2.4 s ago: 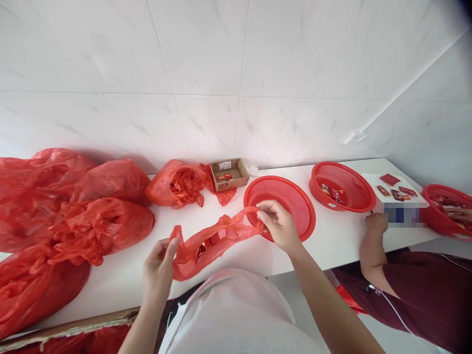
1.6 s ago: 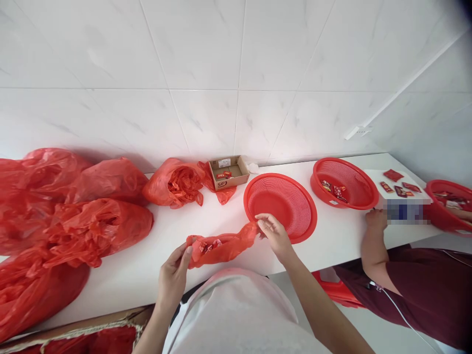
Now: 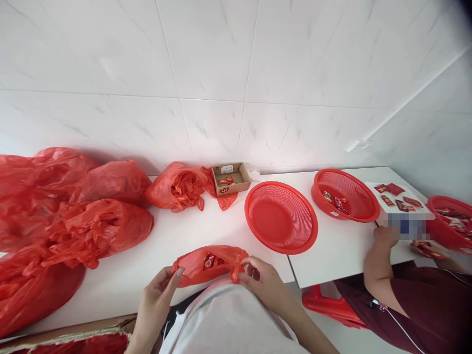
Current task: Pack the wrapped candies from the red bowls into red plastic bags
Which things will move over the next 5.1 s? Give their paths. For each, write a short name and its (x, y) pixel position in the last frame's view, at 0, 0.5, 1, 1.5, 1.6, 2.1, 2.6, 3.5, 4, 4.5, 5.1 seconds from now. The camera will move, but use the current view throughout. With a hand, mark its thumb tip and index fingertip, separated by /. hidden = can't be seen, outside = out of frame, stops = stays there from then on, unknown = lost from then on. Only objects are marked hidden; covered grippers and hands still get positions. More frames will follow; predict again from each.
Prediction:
red plastic bag: (210, 265) (206, 266) (207, 269) (204, 270) (208, 268) (208, 267) (220, 272) (227, 256) (215, 267) (213, 259) (211, 250)
left hand: (182, 268)/(184, 271) (173, 261)/(173, 262) (165, 260)/(170, 258) (215, 228)/(220, 234) (211, 223)/(214, 234) (221, 251)/(225, 258) (211, 236)/(221, 226) (191, 263)/(205, 266) (192, 258)/(210, 250) (190, 238)/(201, 227) (206, 239)/(210, 233)
right hand: (241, 275)/(239, 271) (247, 283)/(235, 276) (252, 244)/(248, 243) (214, 232)/(201, 221) (220, 229)/(209, 219) (220, 240)/(212, 224) (225, 232)/(228, 246) (248, 212)/(249, 224) (218, 261)/(217, 246) unknown

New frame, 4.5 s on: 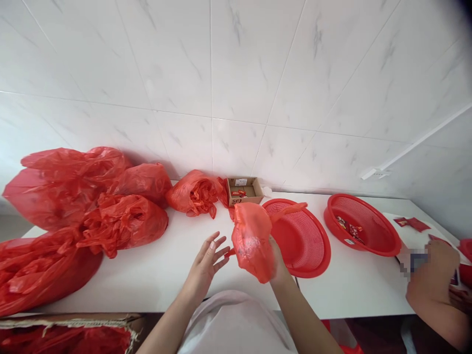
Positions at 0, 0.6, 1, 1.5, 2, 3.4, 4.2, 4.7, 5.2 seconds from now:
red plastic bag: (229, 264) (228, 255) (227, 258) (229, 258) (228, 259) (214, 286) outside outside hidden
left hand: (210, 240)/(218, 232) (225, 243)/(227, 239) (227, 246)/(227, 241) (231, 248)/(231, 246) (231, 250)/(230, 248) (209, 278)/(216, 267) outside unknown

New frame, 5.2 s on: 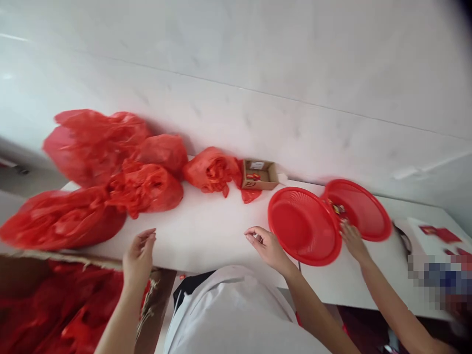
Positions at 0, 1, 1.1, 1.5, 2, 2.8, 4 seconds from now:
red plastic bag: hidden hidden hidden hidden (221, 163) (228, 216) (265, 209)
red plastic mesh bowl: (357, 209) (346, 192) (343, 192) (310, 204) (306, 208) stops
right hand: (252, 234)/(248, 238) (308, 203)/(314, 194) (310, 204)/(314, 197) (282, 213)/(282, 207) (276, 223)/(273, 220) (242, 211)/(239, 212) (308, 201)/(296, 200)

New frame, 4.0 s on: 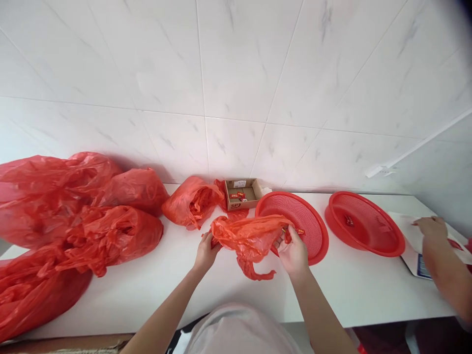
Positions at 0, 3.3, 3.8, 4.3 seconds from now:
red plastic bag: (249, 237) (258, 256) (253, 242) (257, 280)
left hand: (216, 242)/(217, 230) (213, 202)/(213, 202) (238, 212)/(238, 205) (233, 268)/(232, 275)
right hand: (289, 224)/(277, 223) (263, 256)/(260, 256) (265, 262)/(266, 238) (266, 287)/(267, 255)

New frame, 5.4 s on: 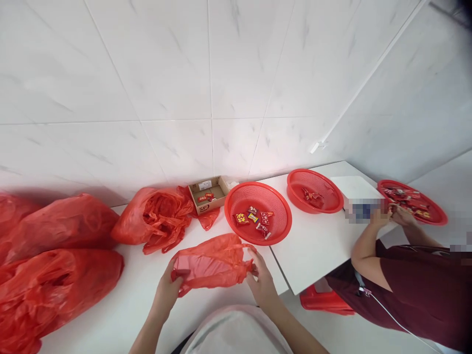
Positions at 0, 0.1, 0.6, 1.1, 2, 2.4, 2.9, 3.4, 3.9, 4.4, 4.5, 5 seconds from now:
red plastic bag: (211, 265) (210, 267) (211, 277) (221, 274) (226, 263) (221, 268) (219, 268) (220, 270) (220, 271) (217, 274) (216, 275) (217, 267)
red candy packet with yellow lettering: (241, 218) (241, 218) (241, 218) (241, 218) (243, 210) (224, 272) (233, 267) (230, 262) stops
dark red candy packet with white ends: (263, 230) (263, 230) (263, 230) (263, 230) (263, 230) (263, 230) (263, 230) (263, 227) (247, 226) (234, 252) (226, 265) (210, 273)
left hand: (183, 273)/(179, 254) (183, 274)/(180, 253) (176, 276)/(185, 265) (191, 279)/(195, 263) (199, 266)/(193, 255) (202, 274)/(192, 259) (201, 274)/(189, 252) (196, 280)/(194, 262) (199, 279)/(194, 260) (197, 282)/(192, 263) (197, 282)/(192, 263) (196, 277)/(188, 257)
right hand: (251, 270)/(248, 248) (254, 270)/(246, 254) (235, 286)/(225, 271) (233, 286)/(225, 272) (237, 213)/(242, 205) (220, 271)/(217, 266) (230, 275)/(220, 260) (258, 232)/(259, 221) (247, 221)/(242, 218) (231, 253)/(231, 246) (222, 266)/(222, 260) (242, 232)/(239, 229)

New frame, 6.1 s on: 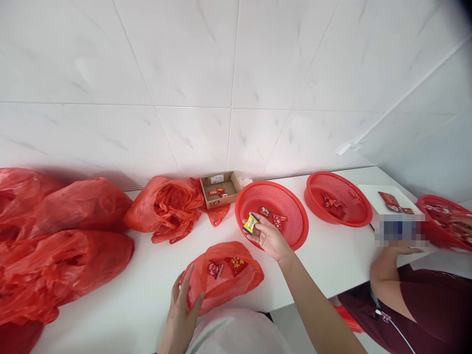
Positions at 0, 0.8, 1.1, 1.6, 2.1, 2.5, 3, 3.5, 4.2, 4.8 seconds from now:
red plastic bag: (221, 275) (222, 281) (219, 283) (214, 285) (221, 279) (219, 273) (220, 275) (215, 280) stops
yellow candy packet with blue edges: (251, 223) (248, 261) (243, 266) (224, 271) stops
small red and white candy packet: (265, 211) (265, 211) (265, 211) (265, 211) (265, 211) (264, 212) (259, 227) (211, 275) stops
left hand: (198, 289)/(191, 267) (197, 300)/(189, 276) (200, 297)/(191, 272) (195, 296)/(185, 272) (195, 289)/(185, 268) (195, 280)/(185, 264) (197, 283)/(186, 264) (193, 290)/(184, 266) (192, 295)/(179, 273) (193, 292)/(177, 271)
right hand: (256, 224)/(252, 214) (249, 277)/(246, 275) (247, 285)/(239, 290) (237, 267)/(224, 259) (270, 232)/(266, 224) (263, 214)/(261, 208) (262, 218)/(253, 220) (226, 260)/(223, 253) (275, 227)/(282, 214) (271, 226)/(272, 221)

